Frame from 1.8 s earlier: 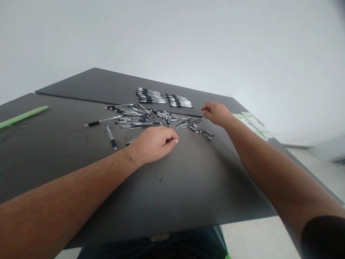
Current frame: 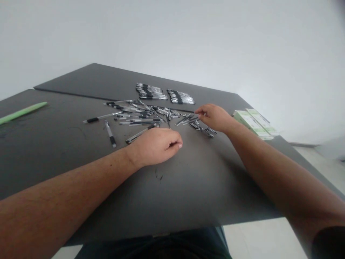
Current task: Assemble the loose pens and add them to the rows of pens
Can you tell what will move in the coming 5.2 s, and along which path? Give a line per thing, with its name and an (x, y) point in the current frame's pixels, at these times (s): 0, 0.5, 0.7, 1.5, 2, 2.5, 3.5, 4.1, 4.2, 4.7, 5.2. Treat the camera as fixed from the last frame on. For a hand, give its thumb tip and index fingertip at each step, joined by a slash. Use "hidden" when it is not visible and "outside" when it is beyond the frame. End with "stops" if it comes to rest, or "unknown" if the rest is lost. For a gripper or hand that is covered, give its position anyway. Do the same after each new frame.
clear pen barrel with black grip: hidden hidden hidden hidden hidden (171, 111) (216, 117) (205, 115) (204, 116) (207, 114) (200, 135)
thin ink refill: hidden hidden hidden hidden hidden hidden hidden hidden hidden (199, 116) (187, 141)
left hand: (178, 145)/(178, 148) (183, 148)/(181, 152) (183, 148)/(181, 152) (183, 148)/(181, 153) (187, 149)/(184, 152) (184, 149)/(182, 153) (173, 131)/(173, 134) (173, 133)/(174, 136) (173, 134)/(174, 137) (173, 135)/(175, 138) (180, 133)/(183, 134)
right hand: (200, 116)/(194, 114) (169, 109)/(165, 108) (168, 108)/(165, 105) (178, 106)/(173, 104) (160, 120)/(159, 120) (170, 115)/(171, 115) (210, 121)/(208, 121) (203, 120)/(201, 119) (204, 121)/(201, 119) (206, 118)/(205, 117) (199, 139)/(197, 138)

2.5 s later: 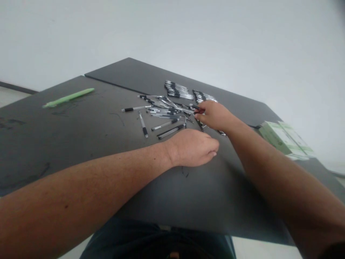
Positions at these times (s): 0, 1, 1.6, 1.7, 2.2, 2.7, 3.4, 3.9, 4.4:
clear pen barrel with black grip: (198, 111) (244, 124) (231, 121) (229, 121) (234, 119) (231, 140) (223, 157) (243, 144) (229, 137)
thin ink refill: hidden hidden hidden hidden (224, 121) (216, 144) (194, 168) (210, 152) (206, 132)
left hand: (213, 152)/(208, 155) (205, 131)/(204, 134) (205, 133)/(204, 137) (204, 134)/(203, 137) (204, 135)/(204, 138) (211, 134)/(213, 136) (214, 162)/(208, 163) (220, 145)/(212, 148) (209, 127)/(205, 117)
right hand: (197, 115)/(196, 115) (237, 127)/(234, 127) (228, 125)/(224, 123) (228, 126)/(224, 124) (232, 124)/(231, 123) (229, 144)/(226, 143) (223, 153)/(219, 156) (229, 147)/(235, 135) (227, 139)/(225, 140)

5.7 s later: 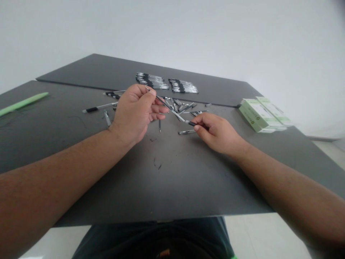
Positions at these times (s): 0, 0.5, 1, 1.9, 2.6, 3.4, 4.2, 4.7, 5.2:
clear pen barrel with black grip: (196, 125) (196, 126) (195, 126) (195, 126) (196, 124) (193, 128) (191, 130) (219, 104) (226, 107)
thin ink refill: (169, 107) (169, 108) (169, 107) (169, 107) (172, 108) (180, 125) (181, 130) hidden hidden
left hand: (158, 90)/(154, 94) (162, 88)/(155, 94) (164, 89)/(155, 94) (164, 90)/(156, 94) (165, 95)/(158, 97) (180, 131)/(181, 126) (178, 130)/(178, 130) (177, 129)/(180, 122) (177, 130)/(178, 124)
right hand: (196, 127)/(192, 127) (195, 128)/(191, 127) (195, 128)/(191, 128) (196, 128)/(191, 128) (196, 127)/(191, 126) (192, 131)/(190, 130) (191, 133)/(189, 132) (214, 99)/(217, 103) (217, 113)/(219, 112)

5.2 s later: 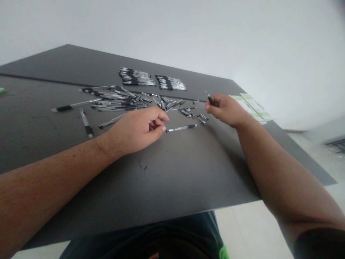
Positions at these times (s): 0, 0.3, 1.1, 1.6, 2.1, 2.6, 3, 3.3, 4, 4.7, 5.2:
clear pen barrel with black grip: (213, 104) (214, 116) (211, 116) (215, 113) (212, 116) (193, 124) (186, 125) (186, 125) (189, 124) (187, 128) (186, 128)
small silver pen tip cone: hidden hidden hidden hidden (203, 121) (181, 129) (174, 131) (172, 131) (166, 120) (168, 125) (168, 126)
left hand: (164, 128)/(166, 122) (164, 129)/(166, 123) (163, 131)/(165, 124) (162, 131)/(166, 125) (162, 131)/(165, 127) (169, 133)/(179, 125) (172, 131)/(176, 134) (170, 132)/(171, 133) (164, 121)/(163, 121) (166, 127)/(166, 127) (166, 128)/(166, 127)
right hand: (204, 110)/(207, 110) (208, 127)/(206, 122) (210, 126)/(205, 124) (211, 123)/(209, 120) (207, 123)/(208, 123) (180, 134)/(183, 132) (170, 137)/(178, 134) (169, 136)/(178, 135) (183, 127)/(180, 129) (181, 130)/(176, 131) (180, 131)/(179, 129)

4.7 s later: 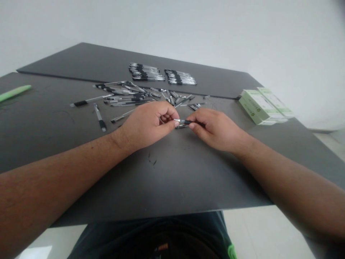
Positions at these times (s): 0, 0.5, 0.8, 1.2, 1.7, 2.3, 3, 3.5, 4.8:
left hand: (175, 123)/(175, 123) (175, 123)/(175, 123) (175, 123)/(175, 123) (175, 123)/(176, 123) (175, 123)/(176, 123) (175, 123)/(176, 123) (175, 122)/(176, 123) (176, 124)/(176, 125) (177, 128)/(176, 131)
right hand: (190, 126)/(185, 127) (190, 127)/(188, 125) (189, 126)/(186, 126) (189, 126)/(187, 127) (189, 126)/(187, 128) (188, 129)/(189, 127) (188, 129)/(188, 127) (190, 128)/(189, 125) (186, 131)/(187, 135)

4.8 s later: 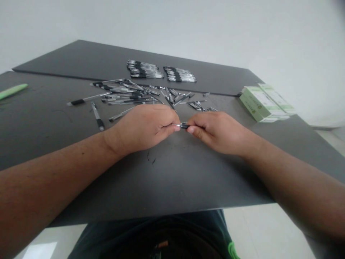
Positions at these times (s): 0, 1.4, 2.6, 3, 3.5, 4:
clear pen barrel with black grip: (192, 127) (192, 121) (212, 94) (218, 98) (222, 99) (221, 108)
small silver pen tip cone: (178, 125) (176, 119) (201, 77) (206, 88) (208, 91) (208, 103)
left hand: (177, 126)/(176, 129) (173, 121)/(172, 123) (165, 112)/(167, 112) (164, 113)/(166, 111) (165, 115)/(168, 113) (166, 117)/(168, 113)
right hand: (186, 130)/(187, 133) (191, 125)/(192, 127) (208, 91)/(206, 97) (212, 103)/(211, 101) (215, 101)/(212, 100) (214, 112)/(216, 113)

